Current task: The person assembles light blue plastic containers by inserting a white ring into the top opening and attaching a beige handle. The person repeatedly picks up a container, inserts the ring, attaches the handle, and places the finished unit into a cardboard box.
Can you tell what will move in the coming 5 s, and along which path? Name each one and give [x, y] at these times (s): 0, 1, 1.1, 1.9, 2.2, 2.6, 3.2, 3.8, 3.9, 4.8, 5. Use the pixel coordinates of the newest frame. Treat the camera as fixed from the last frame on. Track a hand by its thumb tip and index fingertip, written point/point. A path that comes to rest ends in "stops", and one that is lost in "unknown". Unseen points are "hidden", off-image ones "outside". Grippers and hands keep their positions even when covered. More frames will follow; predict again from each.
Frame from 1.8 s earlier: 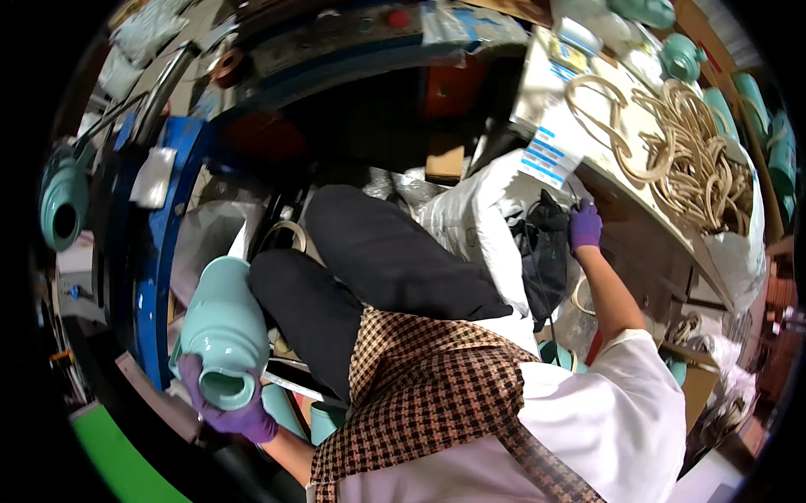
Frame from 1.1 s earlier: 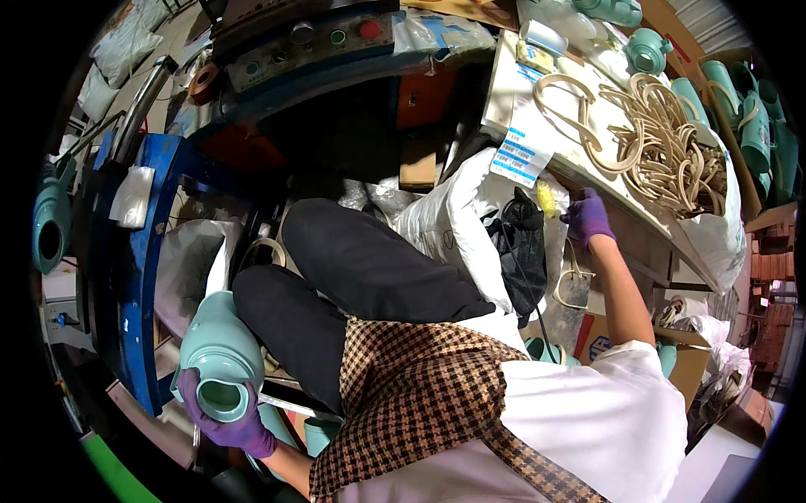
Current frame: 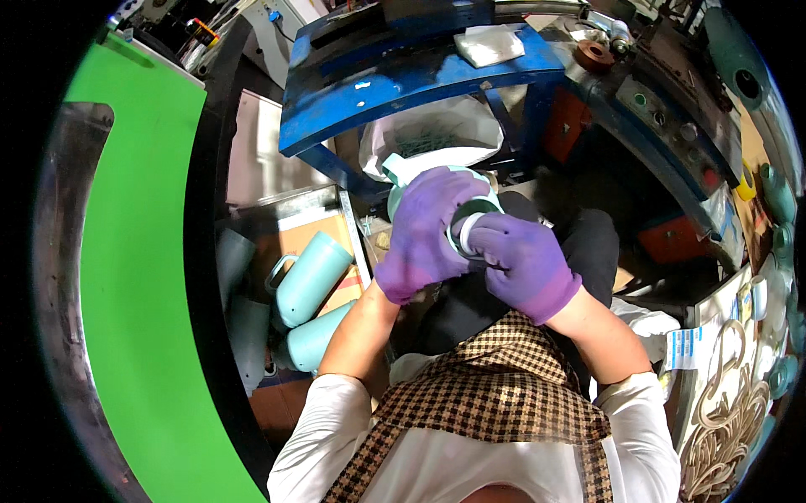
light blue plastic container: [441, 207] [514, 216] [514, 216] [505, 216] [525, 226] [537, 233] [505, 243] [298, 106] [359, 15] outside outside
light blue plastic container: outside outside outside outside outside outside outside [540, 85] [612, 202] [616, 344] [544, 199]
small blue and white sticker: hidden hidden hidden hidden hidden [598, 204] [554, 182] hidden hidden hidden hidden
left hand: [486, 240]/[486, 190] [496, 342]/[520, 343] [497, 341]/[520, 343] [500, 327]/[507, 324] [509, 341]/[535, 347] [519, 350]/[546, 348] [443, 356]/[421, 287] [302, 230]/[245, 191] [355, 112]/[304, 46] [566, 333]/[625, 250] [409, 69]/[424, 42]
right hand: [484, 257]/[469, 244] [687, 332]/[699, 330] [687, 332]/[698, 330] [706, 320]/[711, 320] [700, 332]/[705, 332] [609, 206]/[605, 203] [596, 178]/[594, 176] [596, 209]/[614, 184] [651, 308]/[679, 270] [719, 174]/[738, 154] unknown

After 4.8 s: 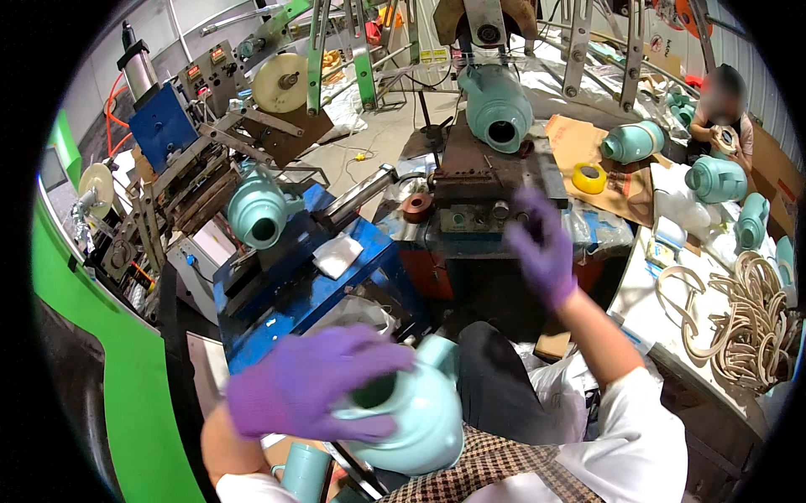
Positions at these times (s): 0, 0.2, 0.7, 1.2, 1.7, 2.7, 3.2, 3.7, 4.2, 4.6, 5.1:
light blue plastic container: [403, 415] [371, 359] [472, 145] [517, 93] [502, 121] stops
light blue plastic container: [496, 108] [511, 95] [574, 400] [594, 390] [540, 371] [408, 382] [390, 392] [387, 378] [430, 369] [589, 322] hidden
beige curved handle: [670, 277] [670, 277] [670, 277] [670, 277] [670, 277] [411, 234] [373, 360] [393, 256] [450, 370] [617, 314] hidden
left hand: [392, 423]/[405, 363] [268, 327]/[273, 303] [456, 211]/[424, 191] [539, 138]/[518, 108] [484, 400]/[463, 353] [385, 302]/[416, 298] [383, 326]/[388, 304] [368, 336]/[395, 292] [420, 398]/[422, 373] [389, 409]/[403, 405] outside
right hand: [509, 233]/[519, 198] [522, 123]/[540, 87] [671, 380]/[677, 361] [662, 390]/[643, 356] [621, 263]/[615, 238] [455, 285]/[444, 275] [425, 395]/[406, 377] [464, 308]/[437, 280] [436, 313]/[415, 300] [638, 261]/[636, 255] [629, 212]/[631, 199]

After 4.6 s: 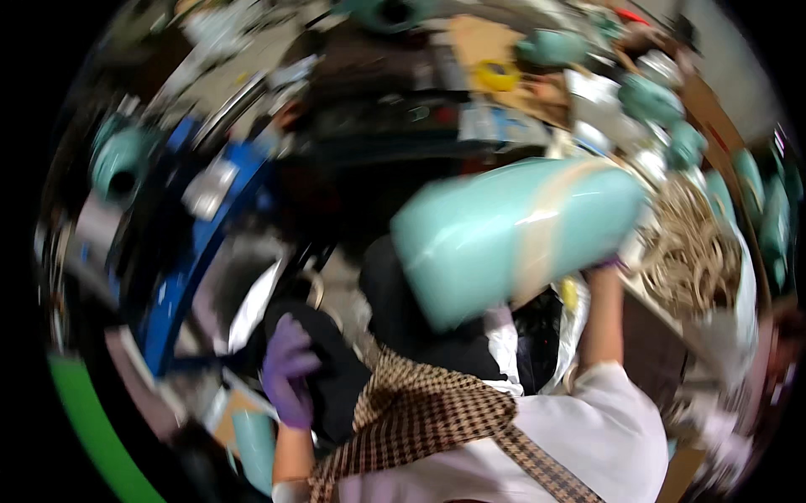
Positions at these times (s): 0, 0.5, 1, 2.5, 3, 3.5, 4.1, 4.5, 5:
light blue plastic container: [516, 236] hidden hidden [687, 200] stops
light blue plastic container: [256, 449] [256, 449] [229, 427] [252, 353] [228, 311] [242, 369] [231, 383] [272, 355] [353, 299]
beige curved handle: [544, 226] hidden hidden [693, 194] stops
left hand: [300, 370]/[315, 357] [295, 491]/[298, 489] [246, 466]/[247, 465] [319, 369]/[308, 347] [213, 340]/[172, 320] [288, 371]/[242, 351] [303, 364]/[266, 338] [307, 357]/[283, 331] [396, 405]/[408, 394]
right hand: [569, 172]/[565, 164] [556, 119]/[558, 106] [414, 224]/[398, 213] [339, 396]/[329, 381] [539, 288]/[543, 286] [490, 295]/[493, 292] [298, 382]/[282, 376] [325, 386]/[309, 382] [560, 271]/[604, 249]

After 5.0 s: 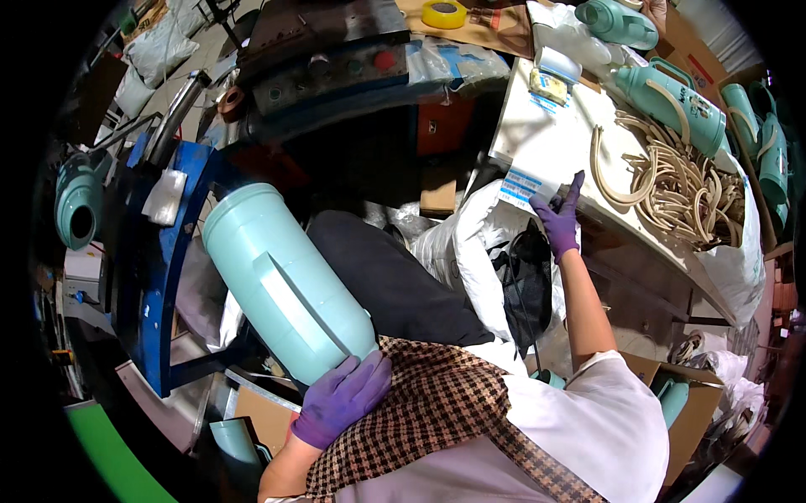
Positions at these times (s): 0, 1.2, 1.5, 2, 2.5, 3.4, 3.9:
light blue plastic container: [79, 204] [79, 204] [79, 204] [79, 204] [115, 247] [284, 404] [160, 201]
light blue plastic container: [290, 284] [291, 296] [295, 292] [231, 374] [142, 440] [54, 272] [54, 272]
small blue and white sticker: hidden [367, 213] [272, 250] [248, 270] hidden hidden hidden
left hand: [372, 383]/[382, 369] [385, 365]/[403, 351] [398, 360]/[415, 342] [341, 432]/[275, 407] [224, 461]/[194, 463] [296, 387]/[312, 290] [120, 319]/[115, 299]
right hand: [533, 204]/[578, 173] [382, 208]/[371, 177] [265, 244]/[268, 188] [243, 224]/[243, 209] [186, 224]/[170, 207] [262, 243]/[241, 193] [373, 32]/outside

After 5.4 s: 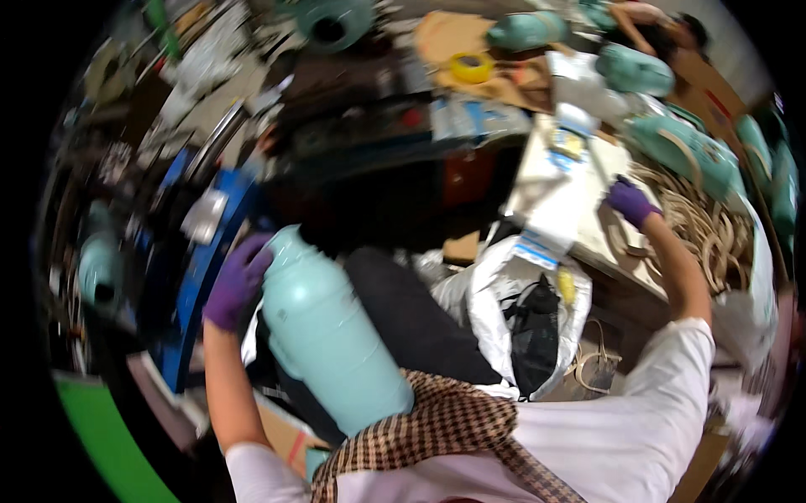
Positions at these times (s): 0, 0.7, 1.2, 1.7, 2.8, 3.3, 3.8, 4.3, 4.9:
light blue plastic container: [334, 333] [309, 345] [284, 365] [336, 336] hidden hidden hidden [672, 156] [672, 156]
light blue plastic container: [301, 478] [301, 478] [301, 478] [301, 478] [301, 478] [336, 484] [260, 455] [245, 407] [224, 344]
beige curved handle: [626, 245] [480, 245] [196, 249] [258, 208] hidden hidden hidden hidden hidden
left hand: [272, 253]/[278, 238] [250, 273]/[263, 264] [240, 298]/[251, 289] [260, 301]/[261, 275] [302, 439]/[310, 435] outside [289, 432]/[262, 429] [318, 392]/[285, 373] [231, 369]/[193, 363]
right hand: [619, 200]/[616, 202] [586, 118]/[577, 111] [247, 303]/[237, 291] [331, 222]/[300, 227] [589, 122]/[591, 109] [336, 277]/[316, 280] [313, 428]/[288, 427] [339, 409]/[323, 398] [523, 284]/[528, 278]

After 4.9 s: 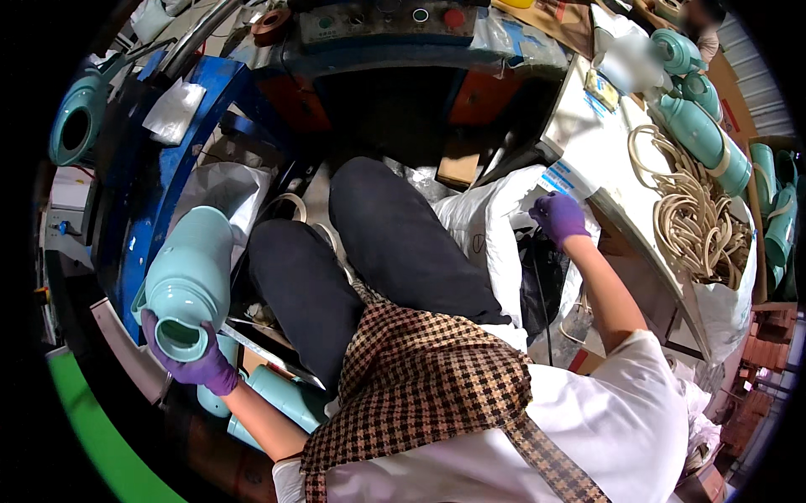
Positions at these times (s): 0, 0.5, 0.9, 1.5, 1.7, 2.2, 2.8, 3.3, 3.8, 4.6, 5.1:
light blue plastic container: [189, 279] [216, 327] [193, 360] [185, 356] [178, 356] [174, 369] [243, 254] [315, 228] [311, 230] [317, 237] [239, 337]
white ring: hidden hidden [301, 280] [224, 331] hidden hidden hidden hidden hidden hidden hidden
left hand: [199, 309]/[152, 310] [263, 339]/[203, 332] [252, 340]/[194, 329] [264, 330]/[205, 302] [274, 320]/[223, 292] [294, 304]/[238, 269] [337, 348]/[343, 332] [375, 344]/[394, 335] [385, 357]/[405, 338] [383, 327]/[419, 321] [292, 432]/[252, 419]
right hand: [533, 216]/[538, 210] [508, 201]/[506, 179] [316, 299]/[307, 289] [247, 329]/[223, 342] [262, 322]/[250, 326] [292, 298]/[282, 298] [470, 302]/[462, 288] [560, 205]/[604, 188] [581, 208]/[588, 199] [300, 180]/[291, 97] [154, 194]/[132, 150]

